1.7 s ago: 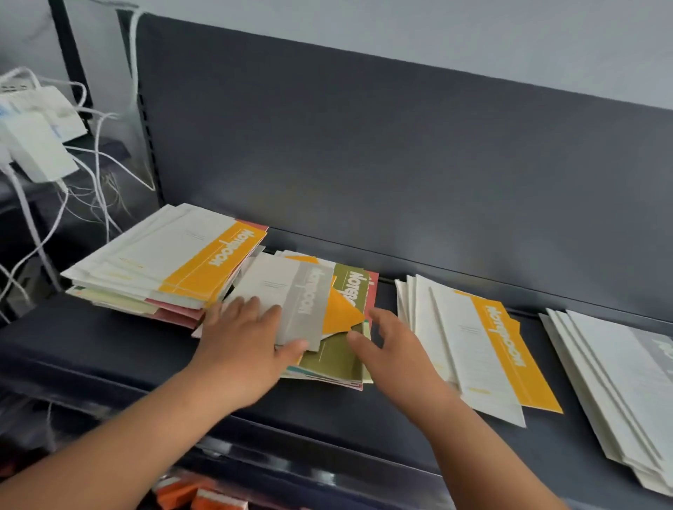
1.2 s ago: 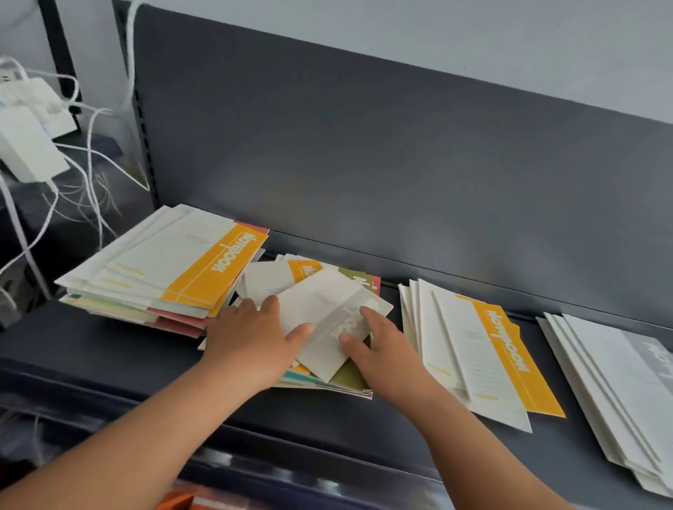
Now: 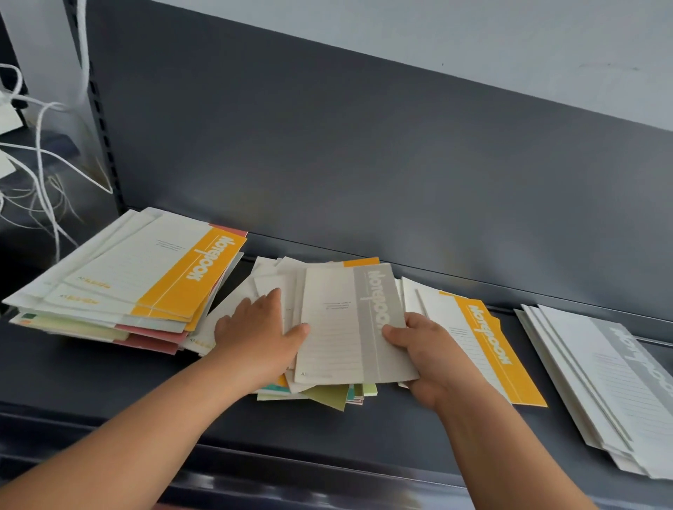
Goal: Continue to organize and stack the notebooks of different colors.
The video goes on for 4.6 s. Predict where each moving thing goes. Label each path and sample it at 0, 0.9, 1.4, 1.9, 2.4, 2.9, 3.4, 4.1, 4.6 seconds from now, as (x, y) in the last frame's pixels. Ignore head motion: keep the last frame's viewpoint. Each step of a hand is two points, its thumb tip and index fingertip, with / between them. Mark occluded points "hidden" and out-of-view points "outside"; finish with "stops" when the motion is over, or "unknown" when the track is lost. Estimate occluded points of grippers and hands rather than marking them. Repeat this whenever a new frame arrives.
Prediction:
small white notebook with gray stripe: (350, 324) (517, 333) (482, 348) (503, 358) stops
bunch of small orange-striped notebooks: (282, 300) (446, 296) (442, 334) stops
small white notebook with orange stripe: (233, 310) (233, 310) (233, 310) (268, 303) (300, 322) (306, 325) (295, 327) (296, 328) (297, 322)
white notebook with olive stripe: (321, 393) (321, 393) (321, 393) (321, 393) (347, 315) (348, 308) (344, 309) (349, 308) (351, 305)
left hand: (306, 316)/(281, 294) (445, 325)/(461, 309) (444, 338)/(421, 296) (320, 313)/(288, 287) (315, 328)/(292, 298) (289, 325)/(271, 292) (269, 324)/(257, 306) (270, 320)/(261, 290) (273, 312)/(255, 278)
right hand: (381, 329)/(374, 319) (559, 357)/(555, 346) (524, 377)/(517, 344) (427, 343)/(423, 307) (344, 333)/(355, 316) (334, 331)/(355, 299) (326, 346)/(349, 305) (330, 351)/(351, 310) (334, 352)/(353, 310)

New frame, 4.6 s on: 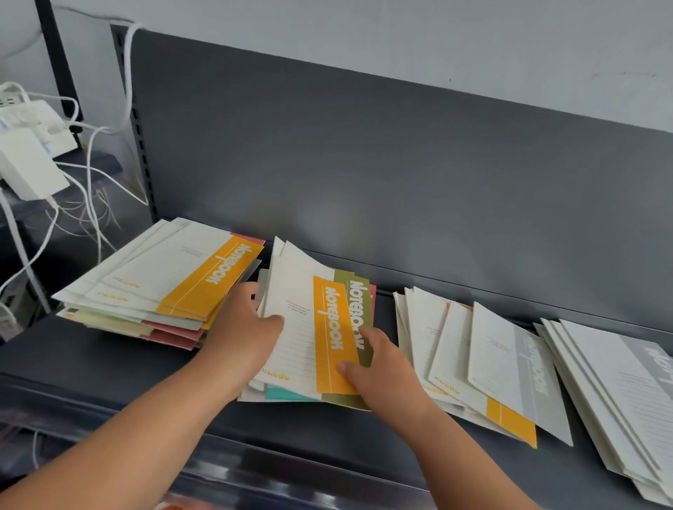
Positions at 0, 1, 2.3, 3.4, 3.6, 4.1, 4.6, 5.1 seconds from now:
small white notebook with orange stripe: (309, 328) (363, 286) (512, 339) hidden hidden (474, 346) stops
white notebook with olive stripe: (355, 310) (415, 269) (412, 283) (584, 357) (623, 357) outside outside outside
white notebook with olive stripe: (277, 252) (314, 219) (322, 230) (498, 266) (534, 262) outside (647, 310) (646, 294)
small blue Gambit notebook: (289, 393) (391, 379) (562, 451) outside outside outside outside outside
left hand: (280, 314)/(265, 282) (346, 314)/(348, 263) (408, 355)/(413, 307) (541, 476)/(558, 419) (595, 484)/(602, 424) outside outside outside
right hand: (338, 355)/(359, 316) (405, 318)/(426, 300) (571, 376)/(575, 367) (657, 474)/(659, 439) outside outside outside outside

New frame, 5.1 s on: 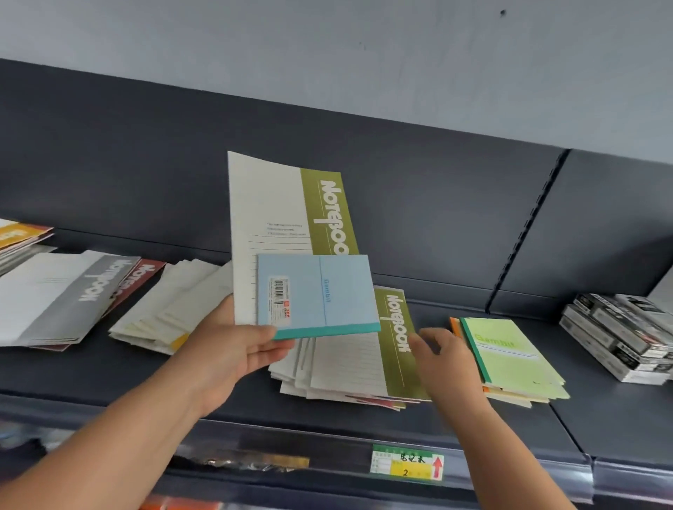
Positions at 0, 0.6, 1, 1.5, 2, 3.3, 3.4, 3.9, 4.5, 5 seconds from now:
white notebook with olive stripe: (292, 231) (368, 284) (358, 337) stops
small blue Gambit notebook: (317, 295) (395, 339) (464, 333) (537, 305) (510, 354) stops
left hand: (279, 332)/(279, 291) (336, 320)/(350, 315) (382, 333)/(367, 296) (527, 303)/(538, 303) (516, 383)/(504, 341) (276, 441)/(231, 359) (194, 474)/(142, 385) outside outside (6, 289)/outside
right hand: (410, 332)/(413, 330) (429, 342)/(431, 334) (498, 346)/(495, 339) (590, 332)/(579, 331) (545, 363)/(534, 338) (342, 404)/(326, 359) (279, 420)/(268, 370) (31, 443)/(50, 379) (23, 324)/(57, 291) (56, 297)/(94, 275)

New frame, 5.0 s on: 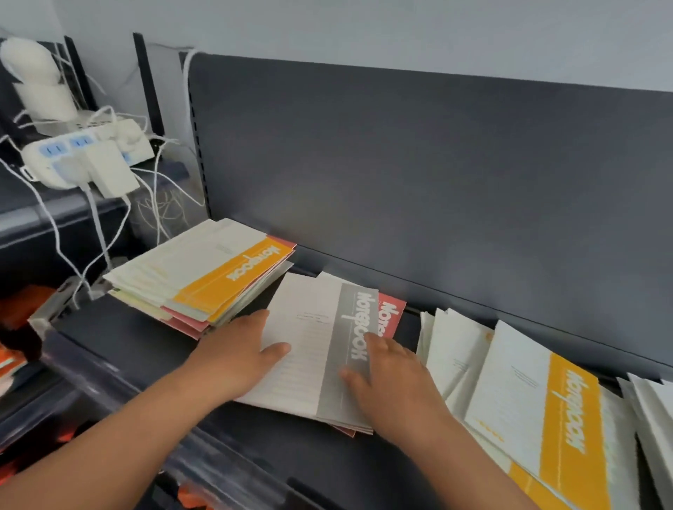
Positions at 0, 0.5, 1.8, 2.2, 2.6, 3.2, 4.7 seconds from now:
large white notebook with gray stripe: (313, 349) (320, 343) (350, 305) (421, 348) outside hidden outside
small yellow Gambit notebook: hidden hidden (284, 395) (337, 461) outside hidden hidden
left hand: (292, 337)/(272, 308) (306, 316)/(299, 287) (295, 316)/(311, 290) (355, 357)/(377, 326) outside unknown
right hand: (343, 361)/(365, 327) (331, 352)/(364, 331) (375, 351)/(379, 349) (462, 441)/(462, 411) outside unknown

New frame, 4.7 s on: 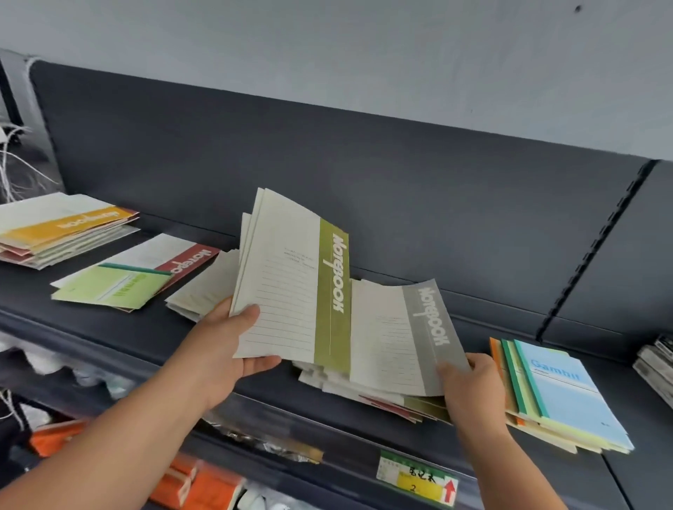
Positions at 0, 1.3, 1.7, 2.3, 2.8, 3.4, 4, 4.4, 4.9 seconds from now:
white notebook with olive stripe: (298, 284) (398, 339) (426, 406) (426, 406) (426, 406) (426, 406) hidden hidden hidden
white notebook with red stripe: hidden (298, 276) (342, 280) (385, 311) (401, 322) (410, 335) stops
small white notebook with gray stripe: (245, 231) (247, 227) (287, 228) (337, 258) (311, 289) (362, 297) (368, 314) (311, 299) (253, 291)
small yellow Gambit notebook: hidden hidden hidden hidden hidden (317, 262) (305, 315) (182, 311) (193, 291)
left hand: (261, 306)/(271, 296) (250, 287)/(268, 286) (287, 288)/(306, 288) (334, 315)/(345, 306) (287, 298)/(301, 288) (320, 307)/(333, 298) (294, 324)/(307, 311) (143, 328)/(153, 313) (154, 301)/(171, 287)
right hand: (441, 364)/(449, 358) (445, 358)/(453, 342) (422, 315)/(416, 321) (429, 335)/(435, 336) (443, 341)/(446, 337) (399, 321)/(397, 322) (391, 339)/(393, 329) (335, 319)/(332, 308) (289, 291)/(288, 295)

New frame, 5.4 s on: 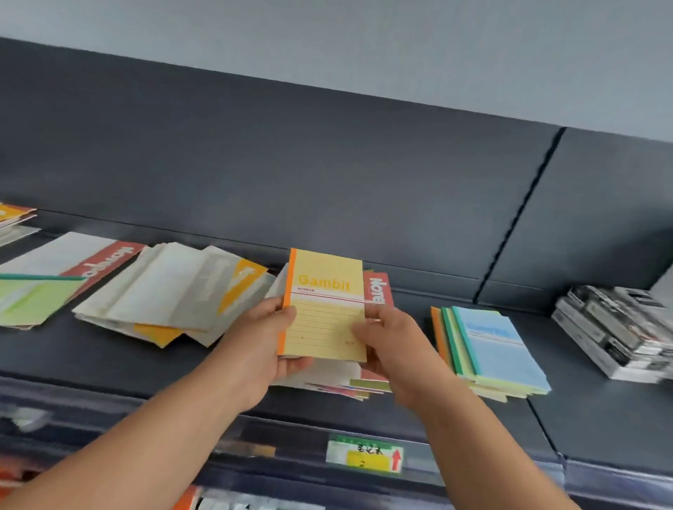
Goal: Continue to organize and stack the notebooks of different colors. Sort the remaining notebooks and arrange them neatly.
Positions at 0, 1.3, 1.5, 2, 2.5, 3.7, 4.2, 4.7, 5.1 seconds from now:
small yellow Gambit notebook: (324, 305) (499, 342) stops
green Gambit notebook bunched with pale blue and red-striped notebooks: (47, 282) (47, 282) (47, 282) (47, 282) (47, 282) (33, 286) (22, 287) (10, 281) (6, 251)
left hand: (294, 307)/(305, 298) (382, 364)/(366, 313) (297, 371)/(277, 319) outside outside (16, 273)/(20, 271) (9, 267)/(13, 252) outside outside
right hand: (355, 323)/(348, 313) (449, 359)/(454, 320) (375, 360)/(383, 315) (58, 393)/(93, 334) outside (26, 295)/(60, 250) (34, 284)/(54, 265) (14, 296)/(33, 276) outside/(80, 261)

